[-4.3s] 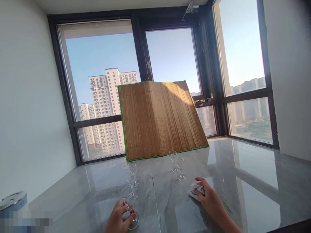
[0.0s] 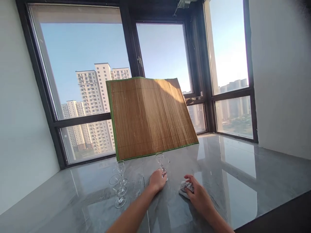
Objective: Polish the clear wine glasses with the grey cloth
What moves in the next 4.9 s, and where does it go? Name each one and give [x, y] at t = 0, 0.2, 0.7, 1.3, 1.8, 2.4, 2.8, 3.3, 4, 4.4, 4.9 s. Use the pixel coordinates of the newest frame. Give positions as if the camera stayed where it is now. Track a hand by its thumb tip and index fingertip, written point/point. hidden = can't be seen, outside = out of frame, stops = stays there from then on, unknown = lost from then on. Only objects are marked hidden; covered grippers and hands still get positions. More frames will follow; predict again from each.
clear wine glass: [118, 191] [118, 191] [118, 191] [118, 191] [118, 191] [118, 191] [118, 191] [145, 189] [143, 181] [156, 178] [158, 177]
clear wine glass: [160, 164] [150, 168] [135, 169] stops
clear wine glass: [165, 170] [154, 173] [141, 174] [140, 175] [138, 177] [134, 179] stops
grey cloth: [186, 186] [186, 187] [186, 187] [186, 188] [186, 187] [186, 187] [185, 187] [186, 187] [186, 188] [183, 187] [172, 195]
left hand: [166, 175]/[166, 176] [156, 179]/[156, 180] [143, 180]/[142, 178] [142, 182]/[139, 177] [140, 186]/[138, 180] [136, 209]/[126, 193] [123, 191]/[115, 184] [147, 197]/[145, 189] [147, 186]/[146, 180] [160, 180]/[158, 173] [157, 179]/[158, 172]
right hand: [188, 188]/[184, 178] [187, 187]/[184, 178] [186, 187]/[183, 179] [186, 187]/[184, 179] [186, 188]/[183, 179] [186, 187]/[183, 178] [186, 187]/[184, 179] [186, 187]/[184, 178] [186, 187]/[184, 179] [184, 187]/[178, 172] [179, 201]/[168, 177]

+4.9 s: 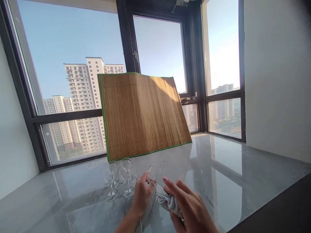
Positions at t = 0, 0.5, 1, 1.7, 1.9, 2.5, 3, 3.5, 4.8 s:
clear wine glass: [152, 178] [154, 178] [153, 179] [151, 176] [148, 175] [149, 177] [151, 177] [150, 176] [164, 163]
grey cloth: [170, 201] [160, 162] [162, 172] [164, 169] [161, 171] [158, 174] [165, 170] [154, 179] [168, 169]
left hand: [152, 181]/[152, 173] [150, 184]/[153, 174] [149, 184]/[152, 173] [150, 179]/[150, 172] [148, 179]/[147, 170] [143, 182]/[147, 172] [148, 183]/[150, 173] [153, 188]/[153, 173] [132, 180]/[119, 178]
right hand: [177, 205]/[166, 180] [161, 165]/[159, 156] [161, 174]/[159, 164] [161, 170]/[161, 159] [157, 172]/[159, 161] [159, 177]/[156, 162] [164, 171]/[165, 158] [152, 183]/[155, 165] [166, 170]/[169, 160]

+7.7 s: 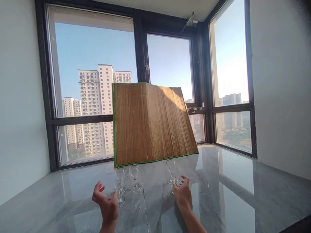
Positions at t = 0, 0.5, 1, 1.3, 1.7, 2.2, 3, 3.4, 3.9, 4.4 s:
clear wine glass: [119, 190] [118, 191] [146, 186] [145, 189] [143, 192] [141, 190] [147, 187] [157, 177] [158, 174] [158, 174]
grey cloth: [179, 183] [185, 190] [165, 197] [149, 196] [155, 184] [153, 188] [148, 191] [157, 183] [154, 188] [150, 193]
left hand: [116, 188]/[101, 181] [121, 193]/[116, 189] [143, 192]/[147, 188] [138, 192]/[145, 185] [137, 193]/[144, 192] [136, 192]/[142, 192] [147, 201]/[151, 185] [132, 184]/[134, 182] [136, 183]/[131, 177] [140, 185]/[139, 185]
right hand: [176, 182]/[182, 177] [181, 186]/[187, 180] [166, 204]/[163, 184] [153, 202]/[141, 192] [156, 185]/[154, 175] [151, 189]/[151, 177] [144, 195]/[147, 182] [155, 182]/[159, 174] [154, 190]/[159, 177] [154, 195]/[151, 182]

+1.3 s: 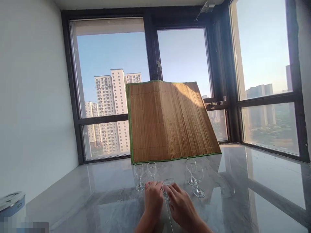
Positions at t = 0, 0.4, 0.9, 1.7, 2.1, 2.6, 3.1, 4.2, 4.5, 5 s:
clear wine glass: [164, 186] [163, 189] [161, 187] [167, 184] [176, 176] [177, 173] stops
clear wine glass: [152, 174] [152, 174] [152, 174] [152, 174] [152, 174] [152, 175] [154, 180] [156, 180] stops
grey cloth: [170, 194] [175, 183] [174, 186] [168, 189] [176, 182] [173, 186] [169, 191] [168, 195] [168, 199] [168, 204]
left hand: [157, 189]/[163, 182] [156, 190]/[163, 190] [155, 189]/[161, 190] [167, 199]/[170, 183] [151, 181]/[152, 179] [154, 180]/[149, 174] [158, 182]/[157, 182] stops
right hand: [175, 201]/[162, 189] [176, 184]/[173, 173] [171, 187]/[170, 175] [164, 192]/[166, 179] [174, 181]/[177, 173] [173, 188]/[178, 176] [174, 194]/[169, 180] [173, 199]/[168, 179] [170, 202]/[166, 187] [172, 212]/[165, 192]

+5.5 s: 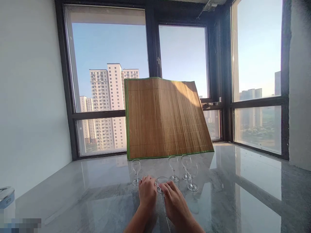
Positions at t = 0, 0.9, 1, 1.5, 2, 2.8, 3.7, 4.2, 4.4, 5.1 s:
clear wine glass: [137, 172] [137, 172] [137, 172] [137, 172] [137, 172] [145, 172] [164, 182] [165, 183] [162, 184] [168, 189]
clear wine glass: [158, 184] [167, 182] [168, 185] [172, 179] [177, 178] stops
grey cloth: [161, 190] [178, 183] [186, 178] [213, 177] [210, 177] [213, 177] [183, 183] [177, 185] [185, 181] [203, 192]
left hand: [153, 183]/[157, 182] [171, 187]/[171, 191] [173, 190]/[173, 188] [170, 191]/[171, 186] [173, 199]/[179, 192] [146, 174]/[144, 170] [165, 187]/[167, 180] [165, 190]/[167, 183] [167, 186]/[164, 180] [174, 186]/[169, 184]
right hand: [167, 195]/[155, 187] [178, 181]/[180, 174] [185, 178]/[189, 172] [211, 175]/[220, 170] [209, 176]/[217, 170] [210, 176]/[219, 170] [181, 179]/[186, 172] [177, 185]/[173, 174] [182, 178]/[185, 170] [197, 187]/[204, 181]

